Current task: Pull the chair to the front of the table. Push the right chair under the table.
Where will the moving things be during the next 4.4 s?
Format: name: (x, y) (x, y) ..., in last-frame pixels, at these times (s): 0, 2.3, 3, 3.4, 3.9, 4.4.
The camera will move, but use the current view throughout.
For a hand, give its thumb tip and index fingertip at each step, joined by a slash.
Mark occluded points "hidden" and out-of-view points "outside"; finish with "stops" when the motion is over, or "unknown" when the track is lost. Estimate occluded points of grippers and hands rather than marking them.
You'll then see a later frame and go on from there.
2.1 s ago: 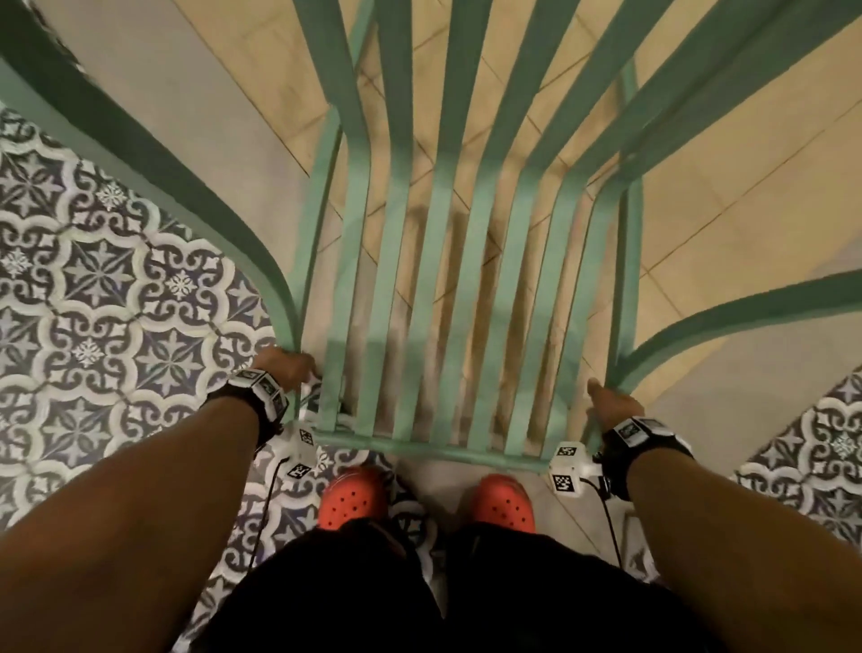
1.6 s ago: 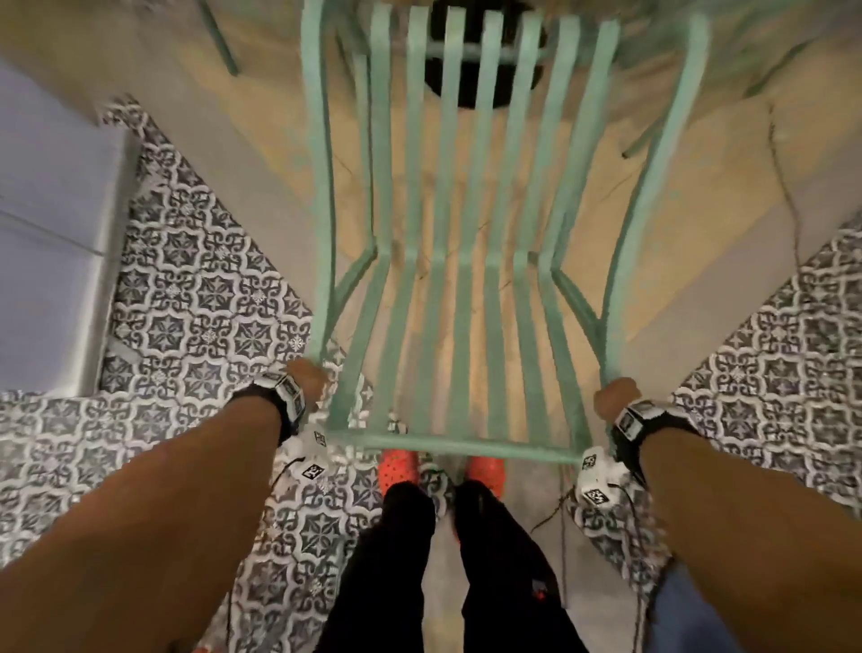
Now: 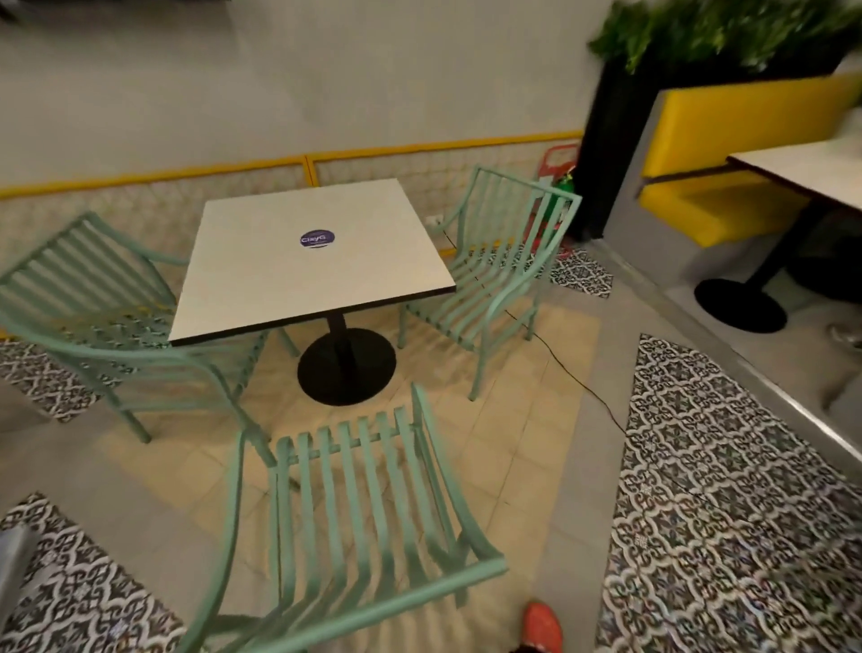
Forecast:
green slatted armchair: (485, 276) hidden (498, 232) (485, 237) (479, 238) (484, 213)

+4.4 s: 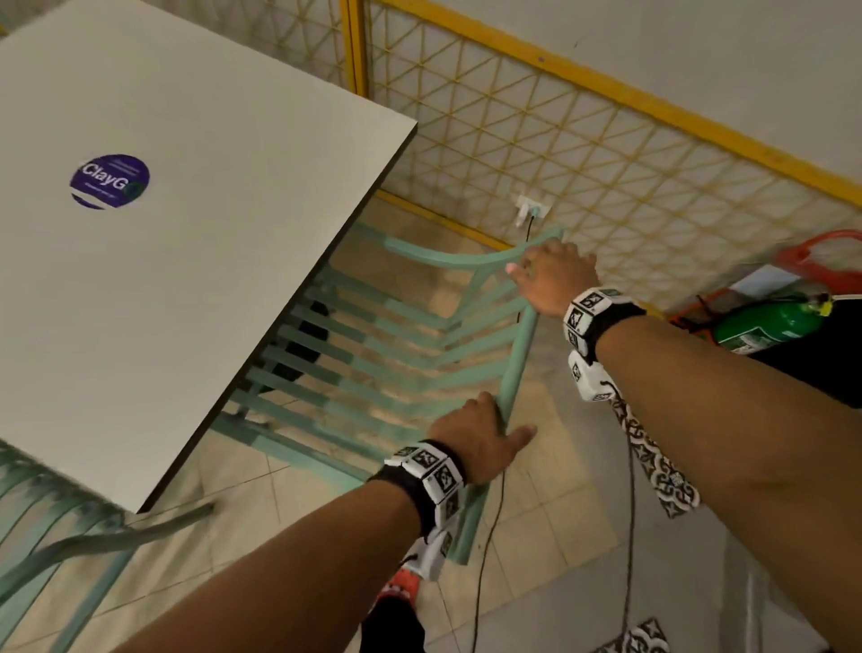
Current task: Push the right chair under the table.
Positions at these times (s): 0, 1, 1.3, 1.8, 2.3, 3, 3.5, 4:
green slatted armchair: (411, 364) (381, 323) (391, 331) (386, 330) (387, 325) (383, 331) (381, 330) (380, 355)
left hand: (534, 426)/(492, 421) (441, 373)/(425, 383) (456, 377)/(435, 387) (446, 368)/(432, 382) (445, 372)/(437, 389) (447, 369)/(436, 388) (445, 379)/(424, 391) unknown
right hand: (512, 264)/(526, 265) (445, 260)/(463, 272) (458, 268)/(472, 280) (491, 239)/(491, 259) (493, 243)/(495, 262) (492, 239)/(496, 257) (484, 250)/(499, 266) unknown

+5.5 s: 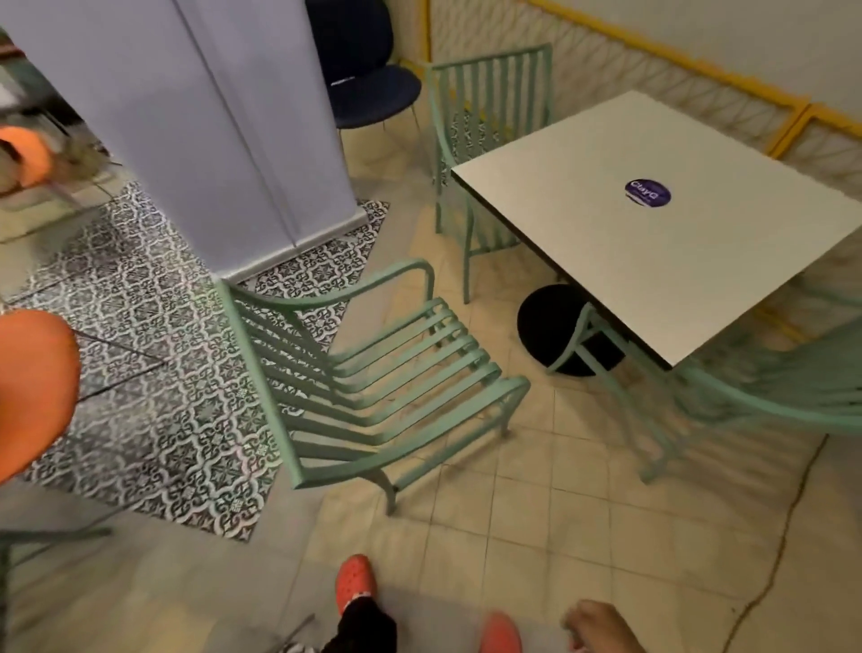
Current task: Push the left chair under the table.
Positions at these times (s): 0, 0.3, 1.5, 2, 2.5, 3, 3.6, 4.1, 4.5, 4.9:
green slatted armchair: (485, 135) (485, 135) (485, 135) (485, 135) (485, 135) (485, 135) (493, 142) (499, 149) (510, 155) (508, 126)

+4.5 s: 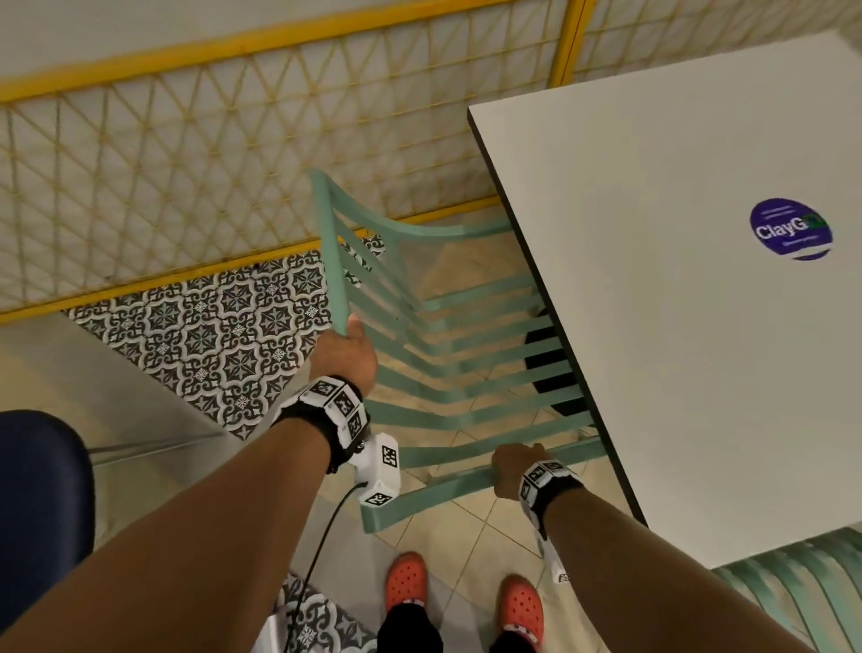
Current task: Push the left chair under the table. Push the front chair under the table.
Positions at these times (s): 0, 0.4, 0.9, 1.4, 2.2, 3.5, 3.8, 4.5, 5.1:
green slatted armchair: (444, 350) (440, 342) (437, 334) (435, 339) (447, 325) (453, 364) stops
left hand: (354, 313)/(347, 346) (351, 250)/(338, 288) (342, 236)/(324, 245) (346, 234)/(327, 239) (368, 227)/(352, 231) unknown
right hand: (502, 488)/(499, 476) (334, 367)/(357, 375) (332, 361)/(358, 377) (337, 363)/(362, 382) (364, 346)/(389, 367) unknown

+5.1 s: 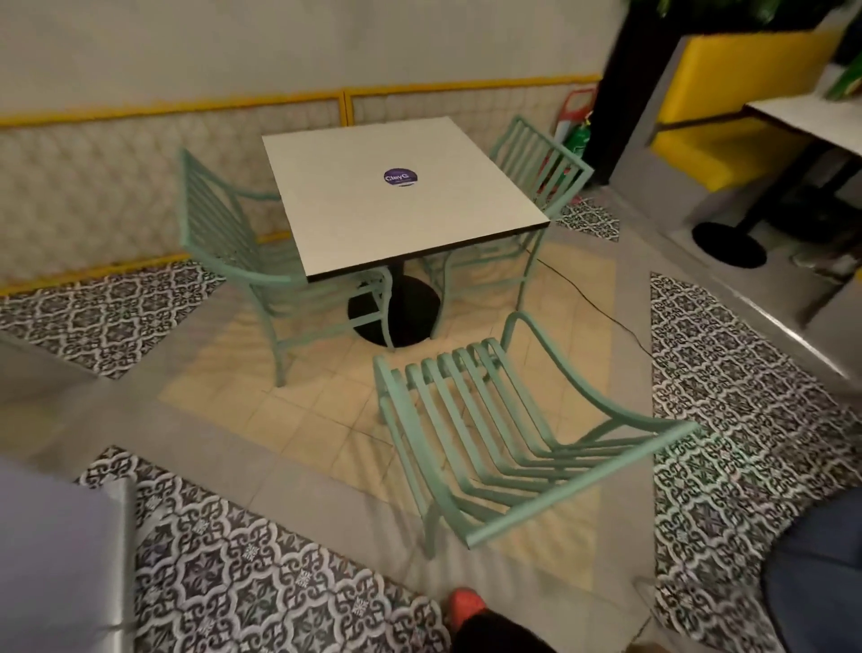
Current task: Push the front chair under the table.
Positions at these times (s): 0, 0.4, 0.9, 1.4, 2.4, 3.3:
green slatted armchair: (492, 444) (492, 444) (581, 430) (561, 419) (507, 308) (503, 309)

